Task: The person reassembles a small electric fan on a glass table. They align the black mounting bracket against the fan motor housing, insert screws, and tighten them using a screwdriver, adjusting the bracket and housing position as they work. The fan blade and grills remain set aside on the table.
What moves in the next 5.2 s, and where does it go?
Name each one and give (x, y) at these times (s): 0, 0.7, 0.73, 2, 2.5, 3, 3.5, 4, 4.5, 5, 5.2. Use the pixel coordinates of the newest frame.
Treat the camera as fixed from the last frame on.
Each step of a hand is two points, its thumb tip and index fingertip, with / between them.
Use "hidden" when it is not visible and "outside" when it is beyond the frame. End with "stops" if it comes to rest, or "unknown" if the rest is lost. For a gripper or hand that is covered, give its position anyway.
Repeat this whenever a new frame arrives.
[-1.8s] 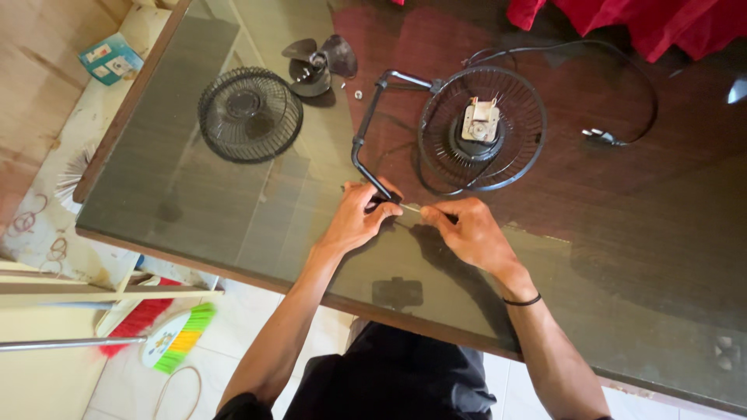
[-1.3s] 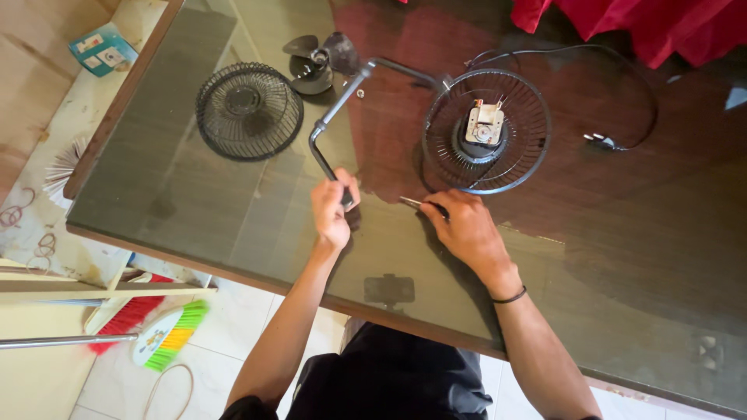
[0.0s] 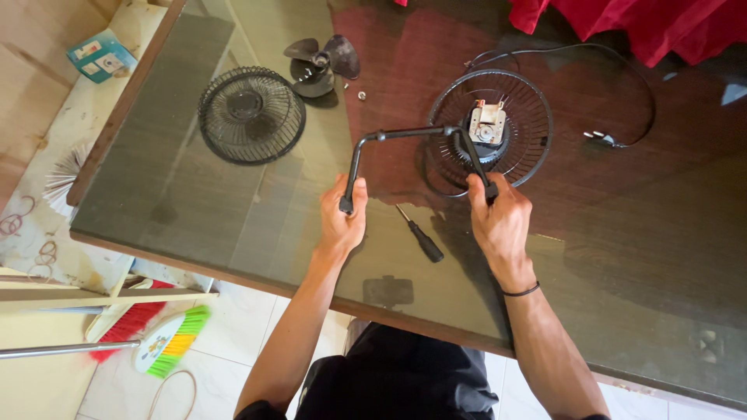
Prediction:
black U-shaped mounting bracket: (409, 133) (396, 134) (391, 132) (358, 143) (363, 137) (365, 156) (364, 147) (368, 143) (393, 128) (440, 100) (446, 99)
fan motor housing with rear grill and cord: (488, 132) (488, 132) (488, 132) (488, 132) (488, 132) (488, 132) (498, 130) (508, 123) (583, 101) (587, 101) (595, 100)
black-handled screwdriver: (421, 237) (421, 237) (421, 237) (430, 231) (449, 210) (454, 217) (463, 208) stops
left hand: (363, 181)/(362, 189) (340, 180)/(314, 166) (339, 177)/(318, 161) (315, 186)/(302, 178) (370, 210)/(338, 194) (352, 204)/(349, 188) (357, 164)/(354, 141) (366, 175)/(370, 145) (384, 173)/(383, 154) (449, 127)/(461, 144) (489, 137)/(480, 152)
right hand: (473, 177)/(482, 184) (465, 187)/(475, 177) (465, 188)/(474, 174) (420, 248)/(415, 224) (441, 214)/(441, 205) (447, 208)/(449, 198) (519, 170)/(558, 156) (518, 169)/(537, 152) (555, 163)/(606, 144) (556, 163)/(611, 149) (559, 163)/(619, 150)

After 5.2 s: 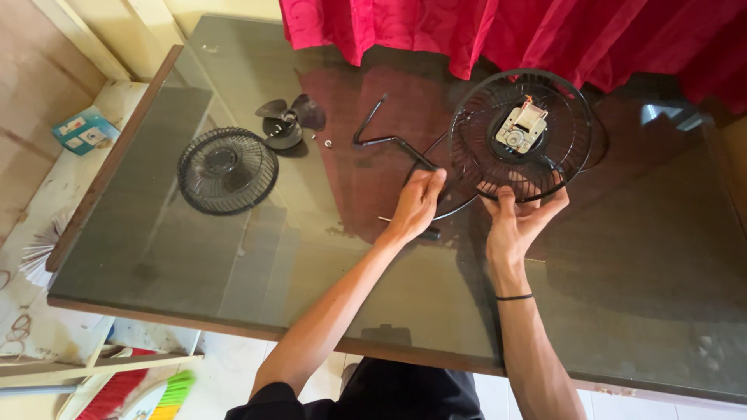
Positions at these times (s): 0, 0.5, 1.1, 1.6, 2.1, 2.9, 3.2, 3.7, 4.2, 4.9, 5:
black U-shaped mounting bracket: (400, 144) (391, 130) (403, 161) (445, 186) (441, 189) (439, 184) (441, 172) (433, 139) (438, 137) (431, 124) (432, 124)
fan motor housing with rear grill and cord: (521, 134) (560, 135) (531, 140) (474, 148) (457, 162) (439, 189) (438, 187) (421, 189) (423, 190) stops
left hand: (443, 172)/(438, 186) (421, 173)/(421, 170) (441, 193)/(449, 178) (395, 167)/(398, 143) (404, 175)/(406, 160) (395, 176)/(396, 161) (392, 173)/(390, 161) (386, 166)/(381, 157) (385, 168)/(382, 155) (381, 182)/(380, 160) (378, 182)/(379, 161)
right hand: (503, 188)/(549, 173) (529, 189)/(592, 186) (512, 190)/(569, 180) (503, 184)/(537, 172) (494, 185)/(517, 179) (475, 193)/(475, 168) (474, 203)/(486, 176) (465, 205)/(463, 191) (506, 194)/(510, 174) (500, 192)/(502, 177) (514, 184)/(507, 169)

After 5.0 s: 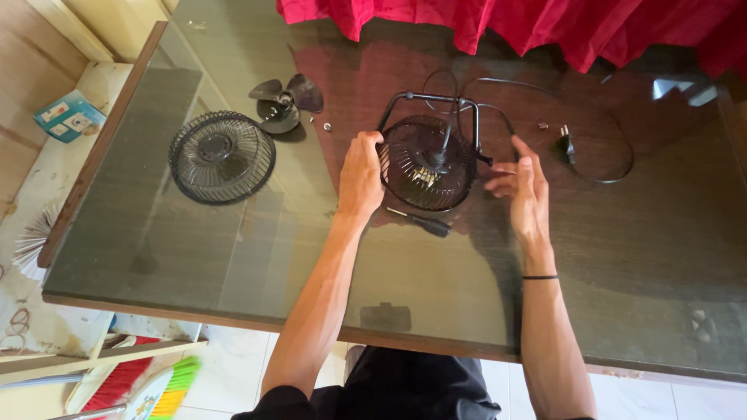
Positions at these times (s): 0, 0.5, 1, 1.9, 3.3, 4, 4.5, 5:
black U-shaped mounting bracket: (434, 98) (442, 95) (447, 91) (450, 123) (430, 126) (427, 125) stops
left hand: (378, 162)/(379, 139) (379, 170)/(390, 140) (375, 144)/(372, 137) (407, 178)/(391, 143) (413, 205)/(393, 186) (416, 207)/(405, 193) (412, 206)/(395, 194) (409, 204)/(383, 188)
right hand: (520, 161)/(513, 145) (465, 179)/(497, 143) (477, 170)/(519, 144) (479, 163)/(498, 143) (455, 198)/(475, 147) (460, 198)/(475, 143) stops

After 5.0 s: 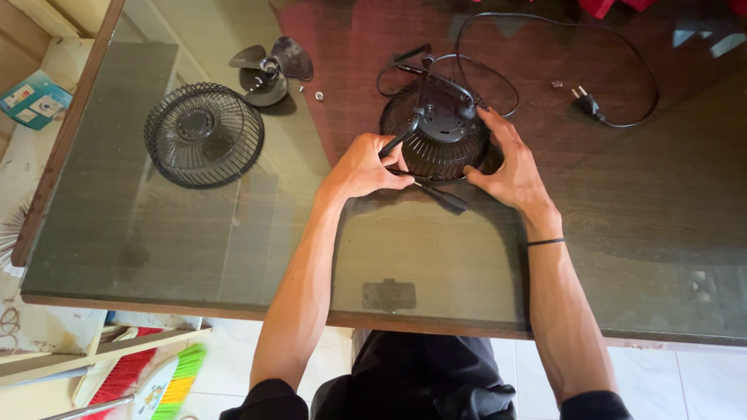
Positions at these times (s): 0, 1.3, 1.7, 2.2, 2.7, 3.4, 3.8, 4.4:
black U-shaped mounting bracket: (421, 91) (422, 90) (419, 89) (421, 94) (404, 86) (400, 87) (400, 85) (400, 97)
left hand: (408, 182)/(378, 165) (415, 175)/(387, 164) (413, 178)/(386, 167) (404, 182)/(378, 165) (399, 170)/(366, 159) (414, 153)/(393, 145) stops
right hand: (467, 171)/(481, 106) (453, 180)/(480, 111) (448, 180)/(480, 111) (445, 179)/(480, 121) (446, 175)/(479, 119) (455, 157)/(489, 114) (457, 155)/(492, 114) (468, 131)/(487, 102)

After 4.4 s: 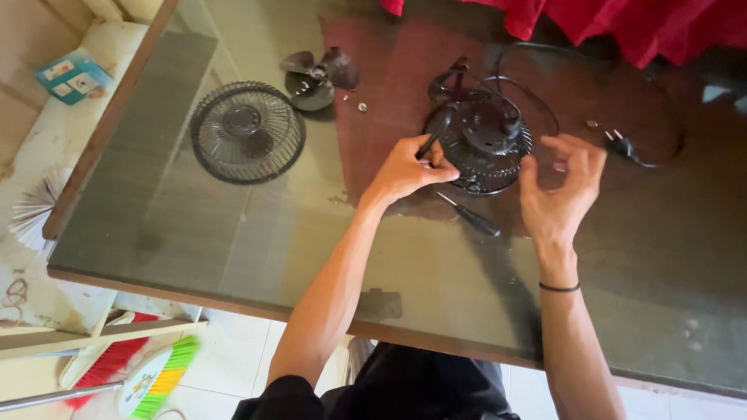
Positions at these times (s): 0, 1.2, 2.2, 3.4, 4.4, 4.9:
black U-shaped mounting bracket: (447, 114) (458, 97) (445, 101) (440, 96) (387, 65) (410, 94)
fan motor housing with rear grill and cord: (481, 140) (488, 136) (489, 136) (492, 133) (484, 100) (474, 111)
small silver nut: (362, 107) hidden (496, 195) stops
left hand: (454, 173)/(431, 161) (456, 167)/(442, 151) (454, 175)/(436, 160) (462, 167)/(436, 154) (426, 123)/(419, 91) (446, 143)/(426, 98)
right hand: (514, 154)/(539, 129) (364, 107)/(364, 97) (499, 205)/(501, 190) (513, 199)/(512, 192) (495, 87)/(480, 82) (529, 96)/(543, 99)

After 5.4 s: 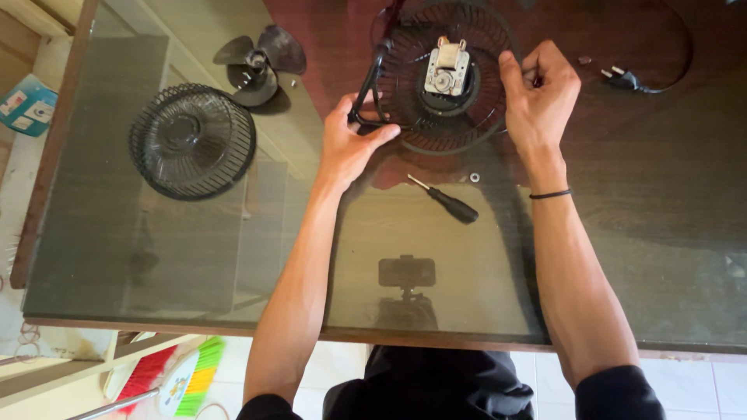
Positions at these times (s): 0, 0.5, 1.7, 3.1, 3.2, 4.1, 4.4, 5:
black U-shaped mounting bracket: (373, 68) (358, 61) (350, 67) (374, 69) (372, 65) (454, 108) (449, 109) (447, 104)
fan motor housing with rear grill and cord: (446, 77) (446, 74) (442, 83) (453, 69) (453, 65) (502, 118) (474, 109) (479, 96)
left hand: (397, 128)/(379, 94) (386, 117)/(377, 93) (381, 114)/(375, 93) (414, 132)/(386, 121) (414, 130)/(383, 119) (458, 187)/(421, 160) (451, 179)/(425, 160) (447, 159)/(428, 142)
right hand: (506, 55)/(530, 82) (510, 53)/(528, 82) (507, 60)/(525, 95) (483, 87)/(492, 80) (476, 93)/(488, 85) (512, 79)/(505, 72) (474, 67)/(469, 58) (520, 88)/(513, 58)

